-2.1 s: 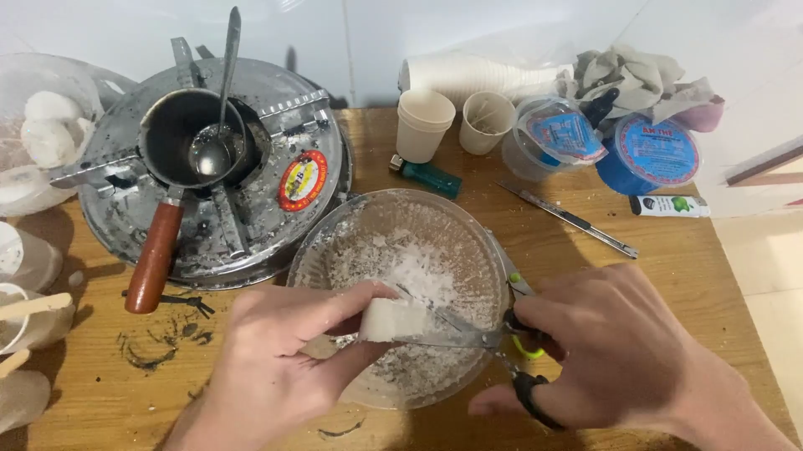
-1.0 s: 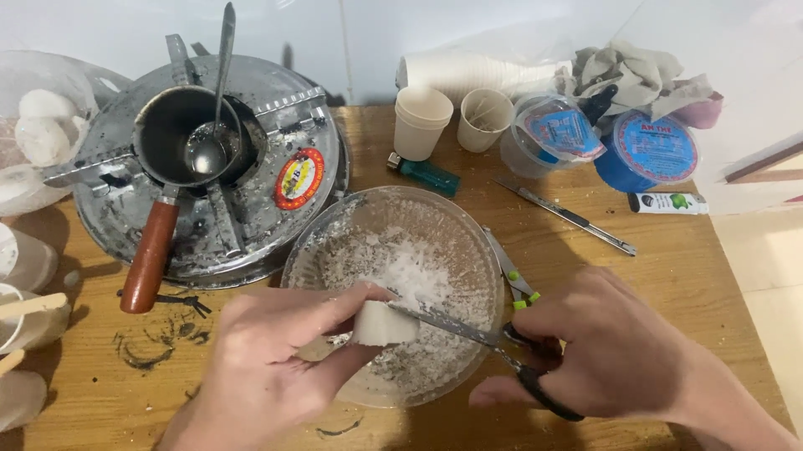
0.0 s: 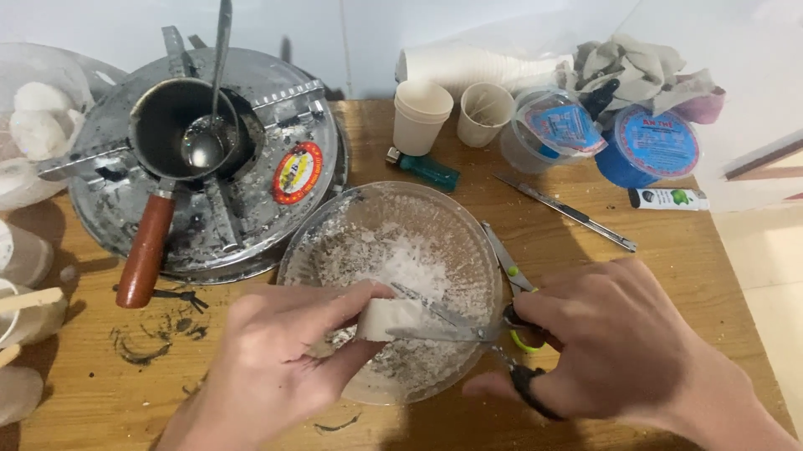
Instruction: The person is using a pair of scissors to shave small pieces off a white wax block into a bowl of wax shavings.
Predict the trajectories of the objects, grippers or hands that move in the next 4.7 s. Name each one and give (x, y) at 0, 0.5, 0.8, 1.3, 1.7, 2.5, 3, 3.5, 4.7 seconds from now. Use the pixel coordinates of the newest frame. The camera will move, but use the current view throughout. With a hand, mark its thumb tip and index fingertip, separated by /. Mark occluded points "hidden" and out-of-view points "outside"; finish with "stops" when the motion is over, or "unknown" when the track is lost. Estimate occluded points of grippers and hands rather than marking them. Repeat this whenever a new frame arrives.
right hand: (468, 385)/(549, 343) (464, 395)/(544, 340) (465, 394)/(554, 352) (466, 391)/(554, 348) (461, 402)/(544, 343) (461, 383)/(549, 345) (460, 396)/(543, 348) (466, 398)/(551, 359) (463, 390)/(559, 359)

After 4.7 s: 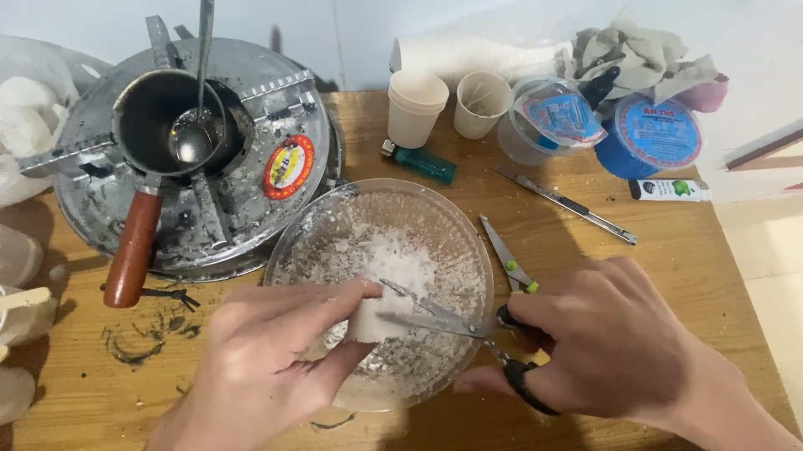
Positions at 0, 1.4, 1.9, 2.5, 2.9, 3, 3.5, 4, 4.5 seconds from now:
white wax block: (379, 318) (373, 311) (378, 296) (388, 299) (392, 307) (385, 304) (385, 301) (376, 294) (383, 299)
black-handled scissors: (478, 330) (476, 324) (478, 315) (481, 313) (487, 322) (489, 321) (481, 318) stops
left hand: (369, 314)/(371, 288) (366, 311)/(364, 286) (386, 314)/(380, 280) (369, 319)/(389, 275) (366, 320)/(389, 280) (358, 315)/(382, 277) (360, 314)/(382, 278) (351, 309)/(373, 268) (356, 310)/(375, 272)
right hand: (461, 385)/(559, 354) (460, 389)/(556, 348) (454, 370)/(540, 327) (458, 366)/(556, 324) (473, 370)/(560, 329) (474, 369)/(567, 336) (464, 371)/(548, 322) (469, 366)/(567, 330) (467, 366)/(566, 331)

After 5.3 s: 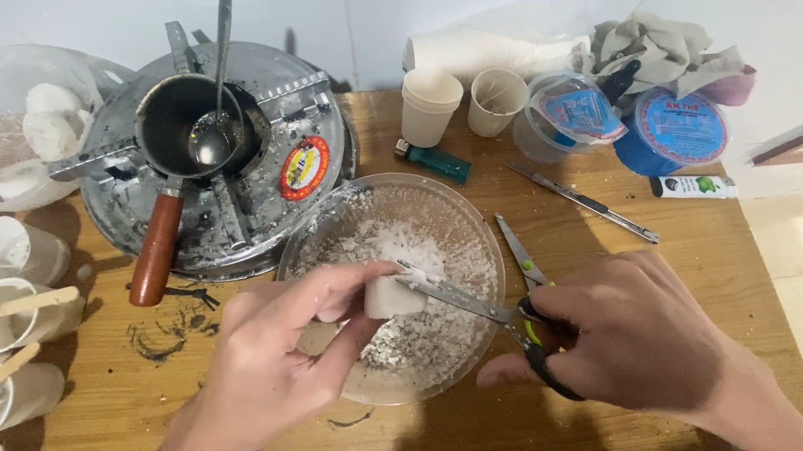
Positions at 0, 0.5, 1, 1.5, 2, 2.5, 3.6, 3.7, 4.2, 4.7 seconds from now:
white wax block: (395, 297) (405, 300) (415, 303) (417, 308) (401, 292) (409, 299) (407, 295) (411, 293) (403, 290) (410, 293)
black-handled scissors: (501, 314) (495, 313) (497, 320) (498, 321) (496, 317) (497, 312) (485, 311) (484, 316) (488, 317) (491, 314)
left hand: (378, 310)/(391, 273) (388, 312)/(394, 277) (393, 317)/(401, 282) (397, 318)/(406, 285) (384, 303)/(385, 269) (389, 305)/(390, 274) (392, 300)/(385, 277) (400, 303)/(390, 283) (388, 295)/(382, 273) (388, 291)/(384, 274)
right hand: (482, 379)/(583, 336) (478, 369)/(588, 337) (476, 380)/(571, 324) (478, 375)/(579, 333) (476, 385)/(591, 349) (474, 370)/(591, 347) (458, 385)/(567, 351) (454, 382)/(566, 352) (461, 377)/(574, 356) (464, 376)/(581, 358)

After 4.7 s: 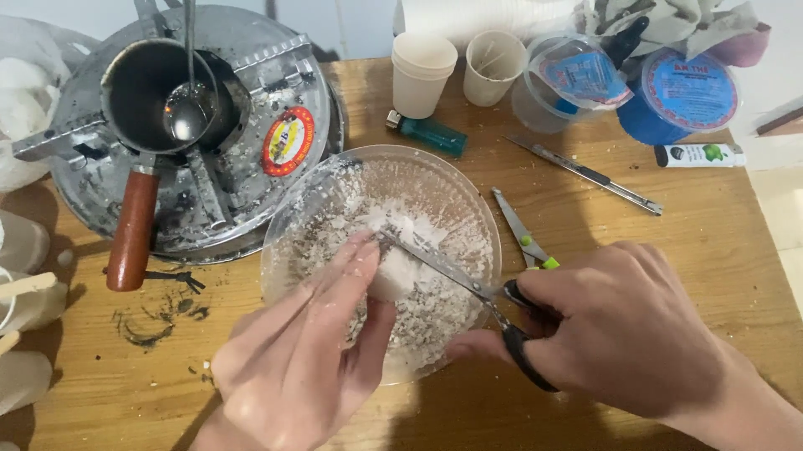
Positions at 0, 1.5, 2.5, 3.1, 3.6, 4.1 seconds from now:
white wax block: (393, 272) (391, 268) (374, 246) (403, 278) (392, 276) (414, 288)
black-handled scissors: (483, 292) (480, 297) (495, 261) (497, 288) (499, 289) (494, 299)
left hand: (370, 271)/(364, 252) (368, 266)/(366, 251) (369, 267)/(360, 224) (373, 290)/(385, 253) (368, 284)/(381, 248) (393, 303)/(402, 265)
right hand: (456, 355)/(576, 334) (449, 386)/(558, 329) (478, 356)/(565, 297) (477, 345)/(580, 302) (490, 348)/(601, 314) (476, 369)/(575, 311)

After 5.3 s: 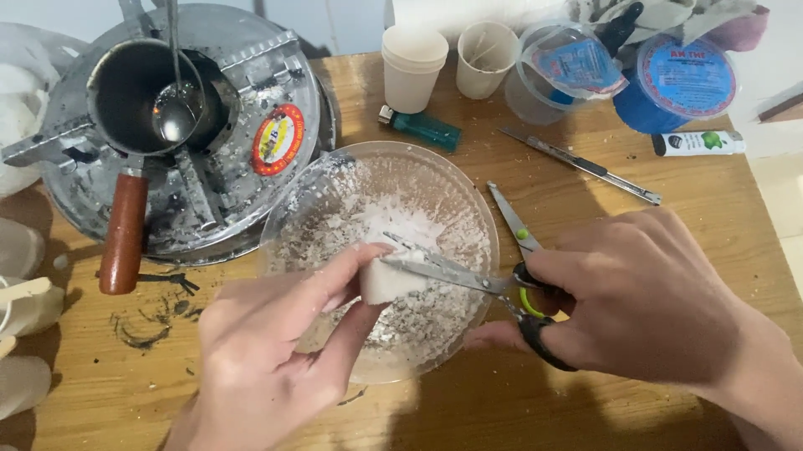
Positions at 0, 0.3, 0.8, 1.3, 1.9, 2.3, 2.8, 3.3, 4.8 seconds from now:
white wax block: (393, 277) (400, 275) (396, 267) (387, 266) (399, 271) (389, 267) (402, 279) (412, 278) (393, 276)
black-handled scissors: (492, 286) (487, 283) (473, 289) (490, 288) (469, 291) (485, 279) (471, 288) (490, 276) (477, 287)
left hand: (367, 285)/(368, 249) (381, 294)/(383, 251) (382, 274)/(366, 247) (365, 276)/(354, 240) (380, 278)/(378, 249) (372, 274)/(358, 244) (392, 276)/(377, 263) (387, 290)/(377, 246) (366, 285)/(353, 250)
right hand: (471, 348)/(592, 307) (466, 359)/(572, 304) (443, 349)/(569, 338) (463, 373)/(575, 326) (434, 355)/(564, 341) (454, 355)/(564, 316) (438, 355)/(565, 335) (459, 357)/(575, 316) (445, 358)/(564, 323)

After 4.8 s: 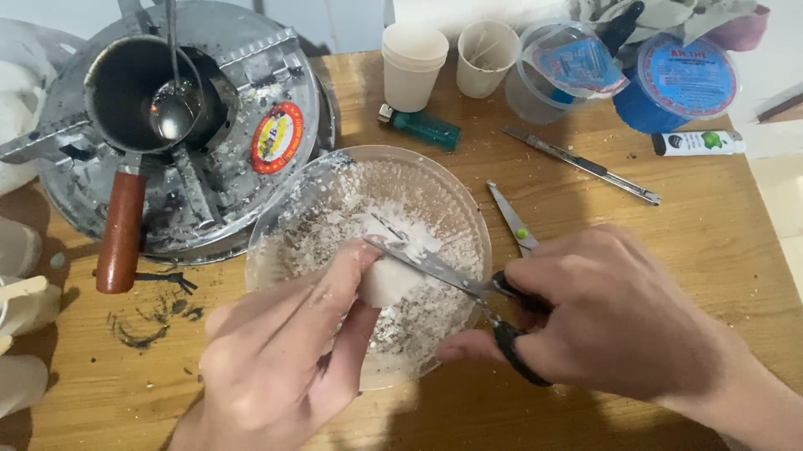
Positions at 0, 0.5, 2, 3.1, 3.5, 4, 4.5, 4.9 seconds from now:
white wax block: (389, 278) (388, 270) (379, 255) (378, 264) (365, 269) (371, 267) stops
black-handled scissors: (474, 288) (486, 263) (468, 292) (470, 299) (474, 296) (473, 293) stops
left hand: (362, 287)/(348, 252) (359, 275)/(360, 241) (359, 267)/(343, 246) (355, 283)/(335, 249) (350, 277)/(327, 251) (351, 278)/(331, 254) (358, 282)/(333, 253) (356, 282)/(332, 250)
right hand: (443, 359)/(562, 324) (459, 353)/(562, 307) (441, 365)/(551, 333) (444, 372)/(547, 325) (448, 382)/(547, 337) (448, 364)/(553, 325) (440, 373)/(544, 325) (442, 384)/(541, 328)

